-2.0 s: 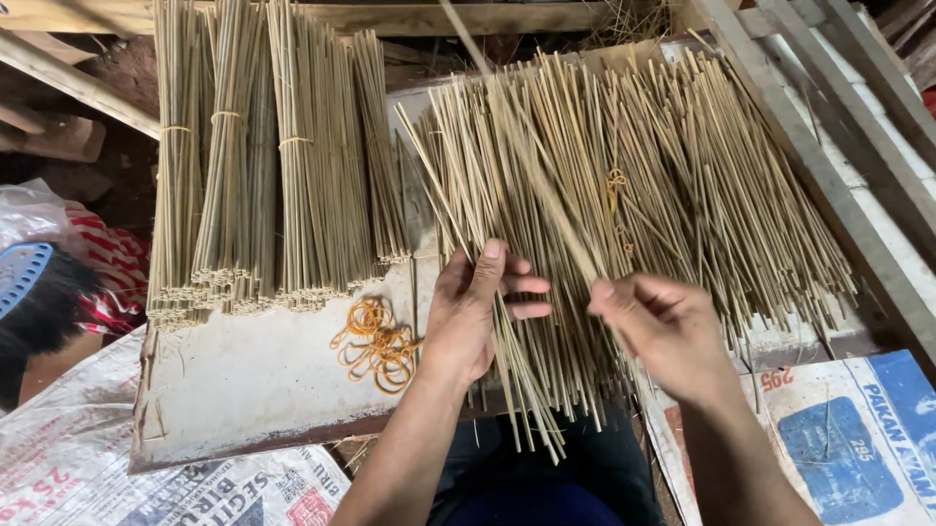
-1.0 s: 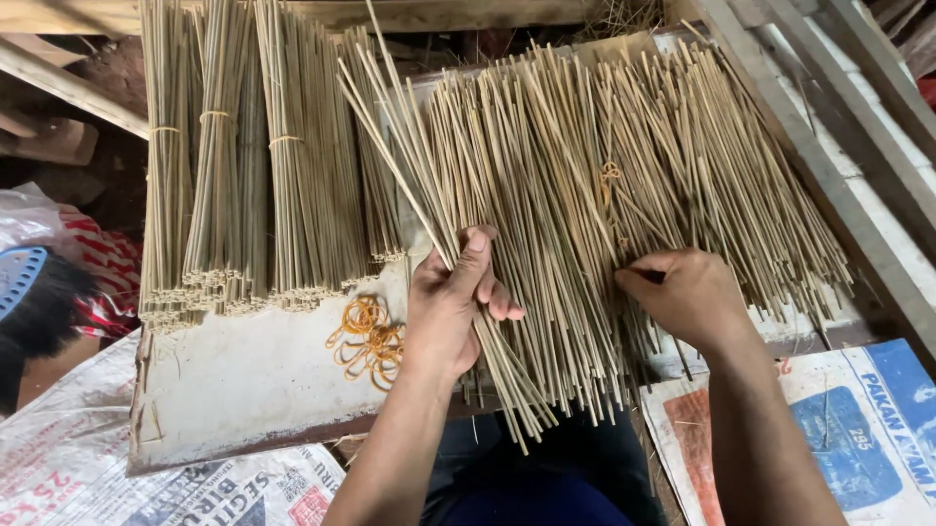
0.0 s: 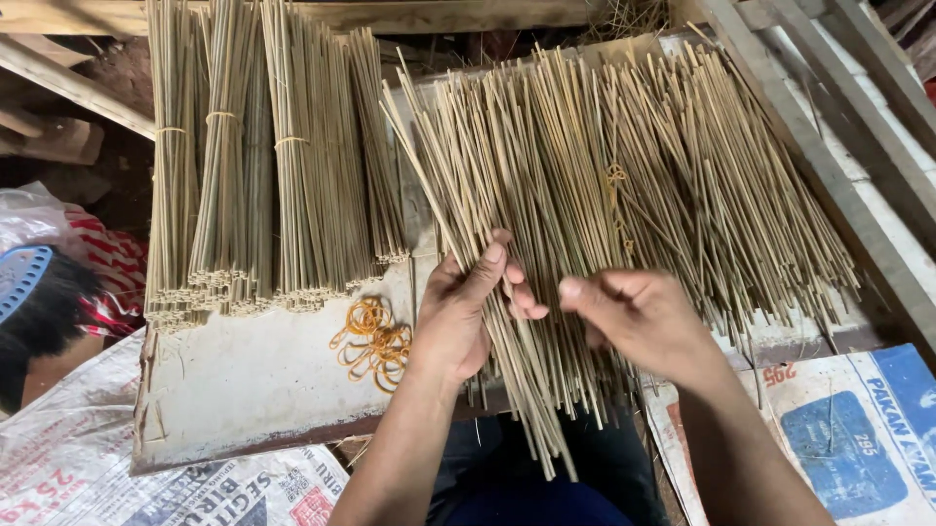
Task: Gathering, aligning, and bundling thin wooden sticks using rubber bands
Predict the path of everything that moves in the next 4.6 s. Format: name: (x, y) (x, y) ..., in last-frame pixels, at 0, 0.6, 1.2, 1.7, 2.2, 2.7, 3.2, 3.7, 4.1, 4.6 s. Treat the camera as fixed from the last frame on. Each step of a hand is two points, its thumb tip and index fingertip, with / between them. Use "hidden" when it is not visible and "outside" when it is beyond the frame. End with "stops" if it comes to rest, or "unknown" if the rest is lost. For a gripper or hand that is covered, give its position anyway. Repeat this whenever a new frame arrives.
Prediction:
bunch of thin wooden sticks: (483, 278) (474, 280) (460, 280) (470, 287) (471, 287) (448, 290) (468, 289) (467, 288) (477, 288) (459, 285)
left hand: (499, 245)/(511, 238) (494, 253)/(497, 250) (489, 258)/(487, 248) (492, 260)/(493, 250) (495, 259)/(498, 251) (481, 256)/(473, 259) (492, 259)/(495, 260) (492, 261)/(496, 261) (488, 251)/(501, 248) (487, 272)/(487, 251)
right hand: (568, 304)/(577, 331) (586, 285)/(587, 300) (549, 290)/(579, 286) (582, 278)/(579, 298) (592, 281)/(588, 301) (527, 299)/(565, 294) (573, 279)/(579, 306) (585, 281)/(587, 308) (529, 344)/(532, 367) (532, 297)/(557, 322)

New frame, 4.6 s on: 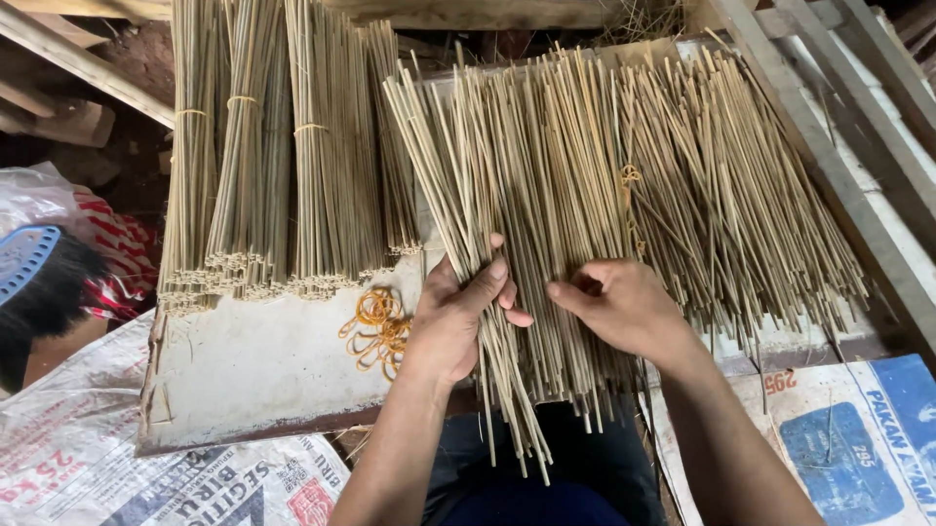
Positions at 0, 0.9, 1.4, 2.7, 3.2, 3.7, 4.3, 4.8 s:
bunch of thin wooden sticks: (475, 278) (492, 283) (482, 282) (481, 283) (461, 284) (473, 284) (491, 291) (480, 290)
left hand: (504, 265)/(503, 246) (524, 261)/(515, 246) (515, 266)/(508, 256) (514, 266)/(508, 259) (493, 261)/(481, 264) (508, 258)/(493, 261) (530, 273)/(508, 259) (522, 273)/(511, 272)
right hand: (546, 293)/(569, 318) (538, 327)/(540, 350) (560, 284)/(576, 310) (614, 285)/(610, 305) (539, 312)/(562, 307) (568, 293)/(583, 308) (528, 339)/(532, 352) (587, 290)/(594, 307)

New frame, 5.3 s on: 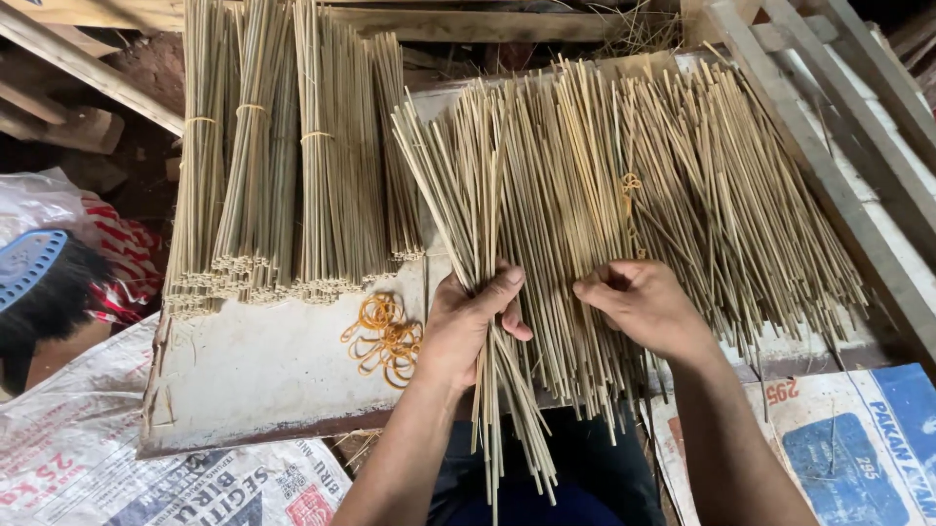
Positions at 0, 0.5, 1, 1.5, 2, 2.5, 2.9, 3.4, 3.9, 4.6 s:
bunch of thin wooden sticks: (480, 297) (468, 279) (455, 240) (367, 218) (493, 282) (489, 275) (468, 271) (478, 274) (489, 281) (505, 301)
thin wooden stick: hidden hidden hidden hidden hidden hidden hidden (567, 275) (557, 293) hidden
left hand: (521, 272)/(511, 278) (505, 249)/(498, 262) (520, 256)/(501, 263) (425, 213)/(451, 249) (535, 270)/(545, 305) (524, 267)/(536, 281) (510, 273)/(506, 299) (517, 265)/(510, 280) (528, 265)/(529, 284) (552, 301)/(542, 336)
right hand: (574, 284)/(586, 306) (533, 382)/(551, 384) (477, 398)/(510, 399) (636, 304)/(532, 306) (575, 280)/(581, 296) (583, 299)/(579, 317) (564, 299)/(582, 303) (567, 292)/(581, 301) (562, 313)/(566, 323) (572, 293)/(581, 312)

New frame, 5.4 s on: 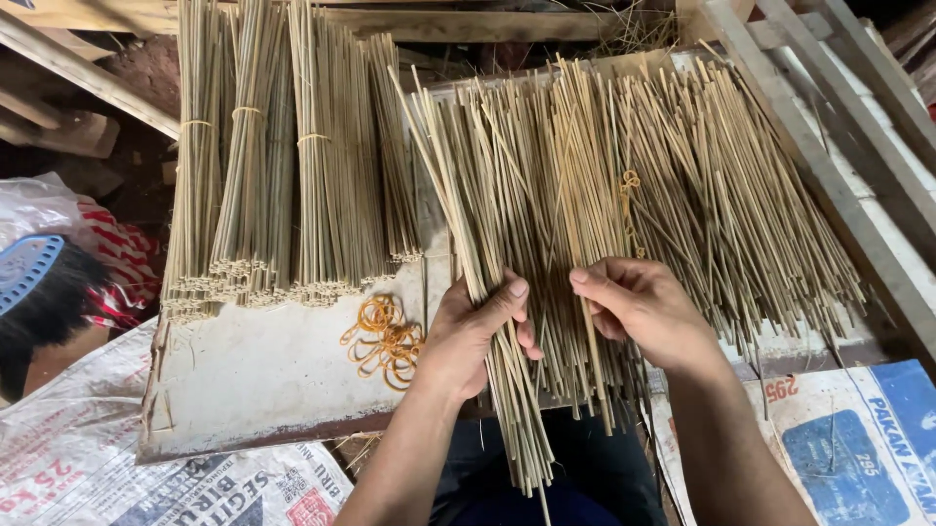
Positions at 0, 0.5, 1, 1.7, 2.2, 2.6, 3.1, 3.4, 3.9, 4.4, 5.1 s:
bunch of thin wooden sticks: (484, 285) (494, 286) (499, 285) (479, 283) (470, 266) (503, 281) (472, 284) (476, 284) (493, 281) (476, 285) (482, 282)
thin wooden stick: hidden hidden hidden (590, 259) (552, 332) hidden hidden hidden hidden hidden hidden
thin wooden stick: hidden hidden hidden hidden hidden hidden hidden hidden hidden (555, 253) (507, 304)
left hand: (528, 275)/(522, 294) (534, 281)/(530, 287) (529, 277)/(527, 269) (521, 275)/(515, 275) (511, 258)/(507, 268) (543, 283)/(530, 276) (509, 272)/(501, 289) (513, 271)/(504, 285) (534, 275)/(516, 273) (516, 281)/(501, 279) (526, 277)/(507, 267)
right hand: (576, 273)/(586, 307) (587, 282)/(573, 304) (541, 308)/(547, 335) (588, 274)/(592, 309) (563, 368)/(578, 391) (533, 335)/(544, 349) (545, 283)/(567, 309) (567, 291)/(574, 311) (547, 352)/(558, 365) (557, 290)/(566, 299) (534, 308)/(547, 331)

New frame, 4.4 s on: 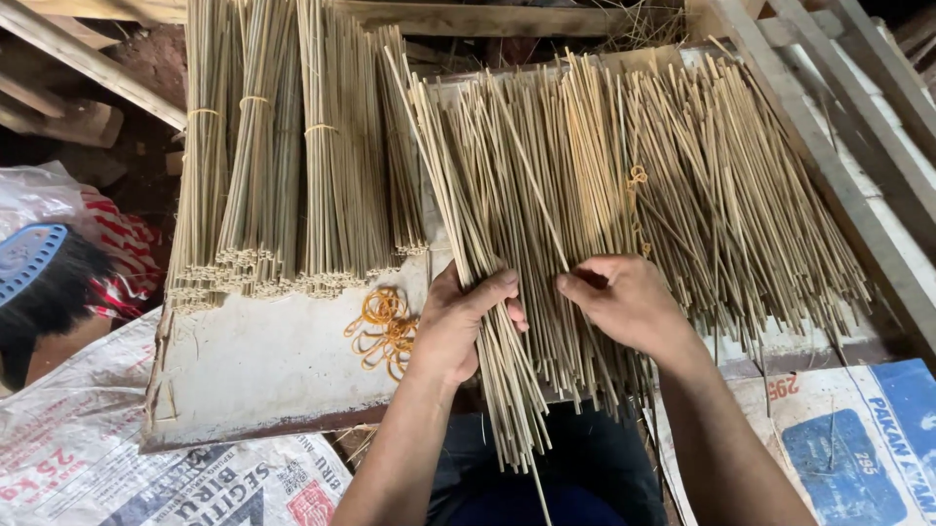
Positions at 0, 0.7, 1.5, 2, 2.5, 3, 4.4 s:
thin wooden stick: (557, 248) (510, 299) hidden hidden hidden hidden hidden
right hand: (560, 285)/(568, 295) (537, 303)/(549, 326) (558, 284)/(571, 302) (565, 292)/(563, 300) (599, 272)/(596, 289) (539, 320)/(542, 335) (535, 281)/(558, 269)

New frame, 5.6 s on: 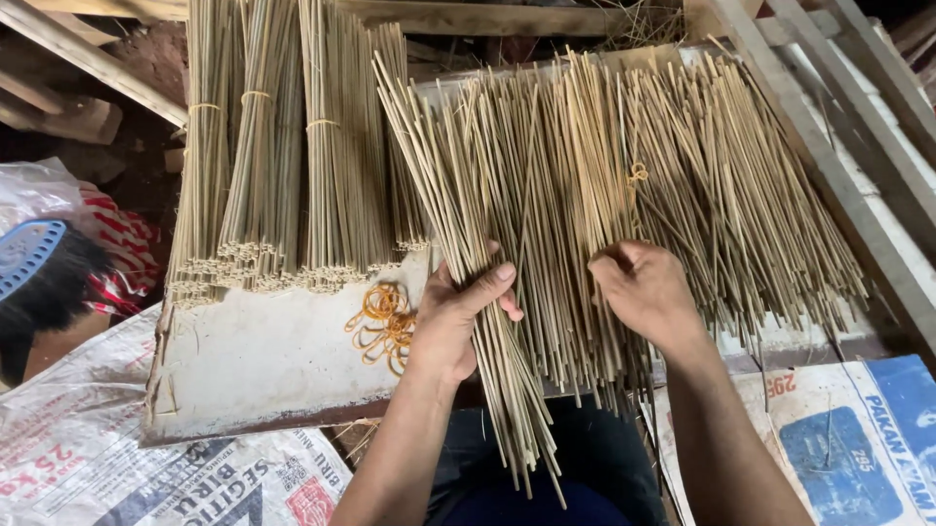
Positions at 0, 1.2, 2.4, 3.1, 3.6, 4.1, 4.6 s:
bunch of thin wooden sticks: (472, 281) (472, 292) (477, 293) (479, 294) (468, 295) (467, 293) (487, 302)
thin wooden stick: hidden hidden hidden (597, 199) (478, 269) (477, 267) (497, 265)
left hand: (510, 275)/(497, 252) (506, 277)/(497, 266) (514, 279)/(504, 270) (509, 266)/(508, 271) (499, 281)/(488, 285) (499, 279)/(491, 288) (527, 282)/(516, 288)
right hand: (595, 272)/(601, 301) (565, 292)/(577, 309) (577, 275)/(569, 285) (580, 273)/(585, 299) (557, 287)/(581, 294) (581, 271)/(587, 288) (546, 276)/(551, 311)

